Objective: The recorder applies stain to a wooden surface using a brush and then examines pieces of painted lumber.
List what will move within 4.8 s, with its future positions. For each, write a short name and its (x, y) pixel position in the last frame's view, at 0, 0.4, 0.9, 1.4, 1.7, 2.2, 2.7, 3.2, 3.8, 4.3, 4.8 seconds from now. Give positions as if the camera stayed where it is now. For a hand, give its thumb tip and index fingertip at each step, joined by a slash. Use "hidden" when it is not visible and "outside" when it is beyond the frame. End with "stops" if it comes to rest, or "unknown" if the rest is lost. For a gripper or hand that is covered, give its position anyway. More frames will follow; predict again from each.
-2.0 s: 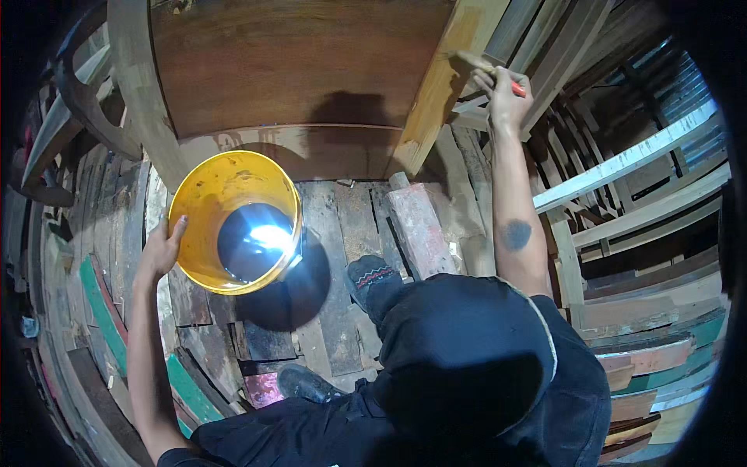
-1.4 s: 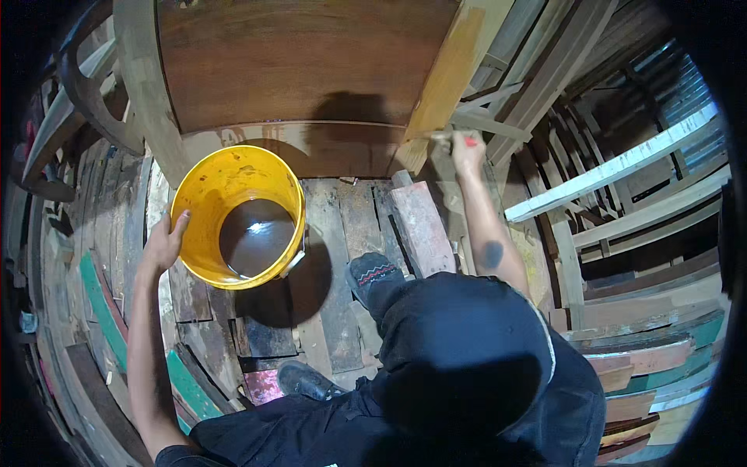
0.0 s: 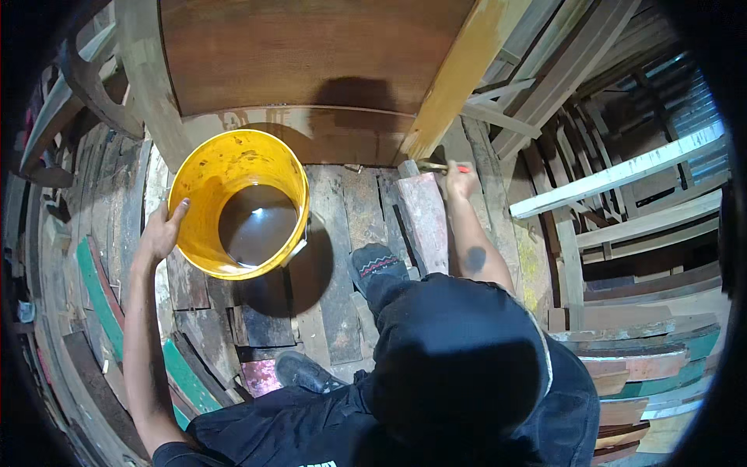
paintbrush with red-tipped handle: (439, 167) (440, 151) (433, 131) (422, 152) (410, 149) (487, 111) (450, 145) (430, 158) (488, 82) (519, 48) (517, 22)
right hand: (441, 159)/(445, 165) (452, 150)/(453, 160) (450, 128)/(449, 143) (428, 140)/(434, 150) (408, 145)/(417, 152) (497, 114)/(494, 119) (457, 140)/(454, 148) (448, 149)/(448, 157) (501, 83)/(499, 92) (535, 46)/(534, 46) (516, 37)/(526, 23)

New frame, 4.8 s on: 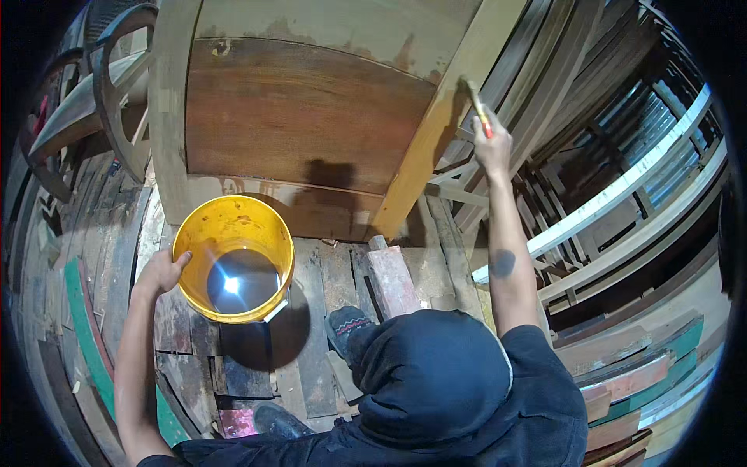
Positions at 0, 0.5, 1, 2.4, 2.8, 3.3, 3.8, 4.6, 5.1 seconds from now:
paintbrush with red-tipped handle: (479, 107) (426, 162) (344, 230) (301, 230) (364, 229) (362, 243) (338, 242) (350, 221) (299, 184)
yellow plastic bucket: (233, 259) (239, 257) (238, 259) (230, 264) (231, 264) (228, 262) (227, 261) (171, 287) (189, 286)
left hand: (190, 253)/(184, 251) (185, 251)/(179, 249) (183, 253)/(174, 256) (177, 261)/(169, 259) (178, 264)/(169, 265) (175, 263)/(167, 261) (176, 259)/(168, 259) (122, 285)/(120, 282) (147, 247)/(136, 248)
right hand: (477, 121)/(486, 107) (431, 167)/(428, 159) (346, 238)/(342, 232) (310, 243)/(308, 233) (351, 242)/(354, 230) (344, 250)/(345, 246) (330, 250)/(331, 246) (339, 225)/(338, 223) (292, 186)/(287, 185)

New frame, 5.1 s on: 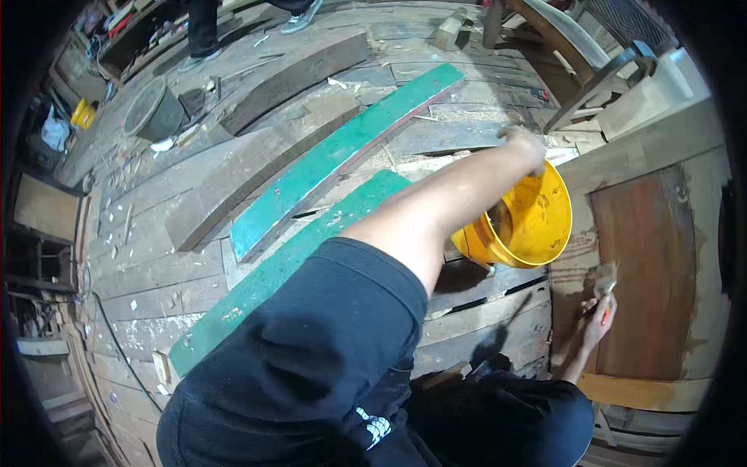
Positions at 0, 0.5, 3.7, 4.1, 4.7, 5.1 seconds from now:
paintbrush with red-tipped handle: (606, 294) (584, 216) hidden hidden (491, 214) (491, 214)
yellow plastic bucket: (517, 222) (507, 211) (498, 216) stops
left hand: (531, 169)/(520, 153) (563, 195)/(562, 174) (317, 93)/(303, 92) (318, 93)/(304, 92) (319, 91)/(306, 89) (310, 96)/(300, 96)
right hand: (604, 290)/(601, 284) (590, 218)/(592, 213) unknown

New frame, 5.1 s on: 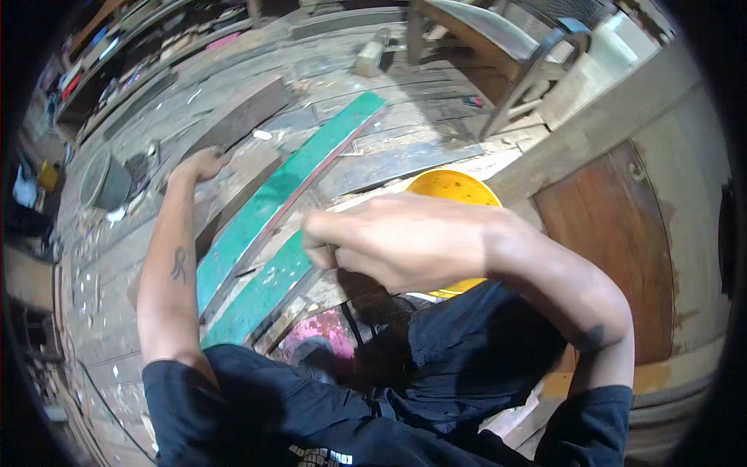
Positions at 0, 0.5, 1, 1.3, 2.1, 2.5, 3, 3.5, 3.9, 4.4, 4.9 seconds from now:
green painted wooden plank: (253, 304) (253, 304) (253, 304) (253, 304) (253, 304) (253, 304) (240, 327) (231, 342) (222, 337) (216, 325) (220, 306)
white cigarette: hidden (296, 155) (350, 183) (341, 163) (322, 175) hidden hidden hidden hidden hidden hidden
left hand: (228, 157)/(222, 157) (244, 161)/(238, 156) (206, 186)/(200, 180) (208, 182)/(202, 174) (223, 195)/(212, 173) (187, 215)/(175, 189) (200, 308)/(192, 273) (239, 373)/(229, 342) (241, 369)/(223, 330) (221, 340)/(211, 308) (204, 334)/(203, 303)
right hand: (351, 256)/(332, 248) (317, 167)/(306, 156) (364, 188)/(349, 182) (359, 184)/(343, 179) (330, 195)/(303, 175) (313, 240)/(279, 219) (346, 249)/(308, 231) (337, 250)/(301, 236) (319, 248)/(297, 229) (302, 237)/(291, 210) (308, 230)/(277, 220)

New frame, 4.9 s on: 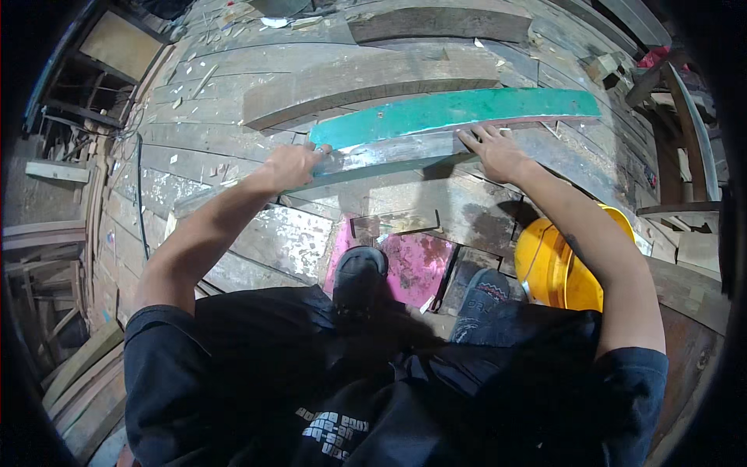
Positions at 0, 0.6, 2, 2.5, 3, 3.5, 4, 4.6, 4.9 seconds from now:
green painted wooden plank: (341, 162) (328, 170) (343, 161) (330, 160) (324, 146) stops
left hand: (308, 178)/(328, 149) (285, 184)/(298, 157) (306, 166)/(321, 136) (310, 154)/(323, 137) (304, 142)/(307, 126) (335, 159)/(319, 129) (340, 178)/(347, 125) (335, 182)/(355, 133) (326, 158)/(353, 127)
right hand: (484, 162)/(461, 130) (489, 162)/(455, 136) (481, 150)/(451, 124) (468, 154)/(438, 132) (459, 137)/(429, 102) (453, 129)/(430, 95) (478, 136)/(452, 110) unknown

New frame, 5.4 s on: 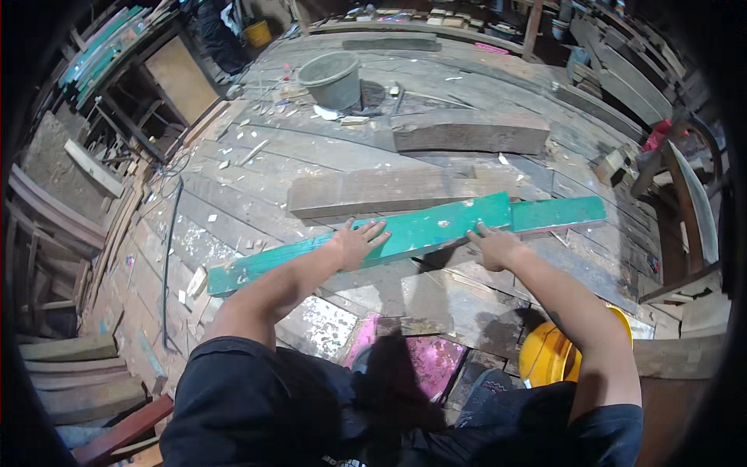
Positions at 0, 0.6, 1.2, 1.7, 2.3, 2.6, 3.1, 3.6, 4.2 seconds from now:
green painted wooden plank: (366, 238) (379, 234) (361, 239) (365, 233) (368, 230) (365, 236) (370, 236) (377, 235) (385, 235)
left hand: (357, 262)/(388, 233) (345, 254)/(376, 228) (378, 272)/(393, 244) (390, 265)/(411, 241) (392, 265)/(411, 247) (387, 271)/(406, 250) (389, 273)/(403, 250) (381, 274)/(396, 248) (375, 273)/(391, 245)
right hand: (479, 258)/(472, 232) (509, 266)/(492, 243) (507, 277)/(494, 249) (510, 279)/(499, 247) (511, 279)/(502, 246) (505, 280)/(497, 247) (500, 284)/(495, 252) (496, 279)/(490, 252) (491, 280)/(492, 263)

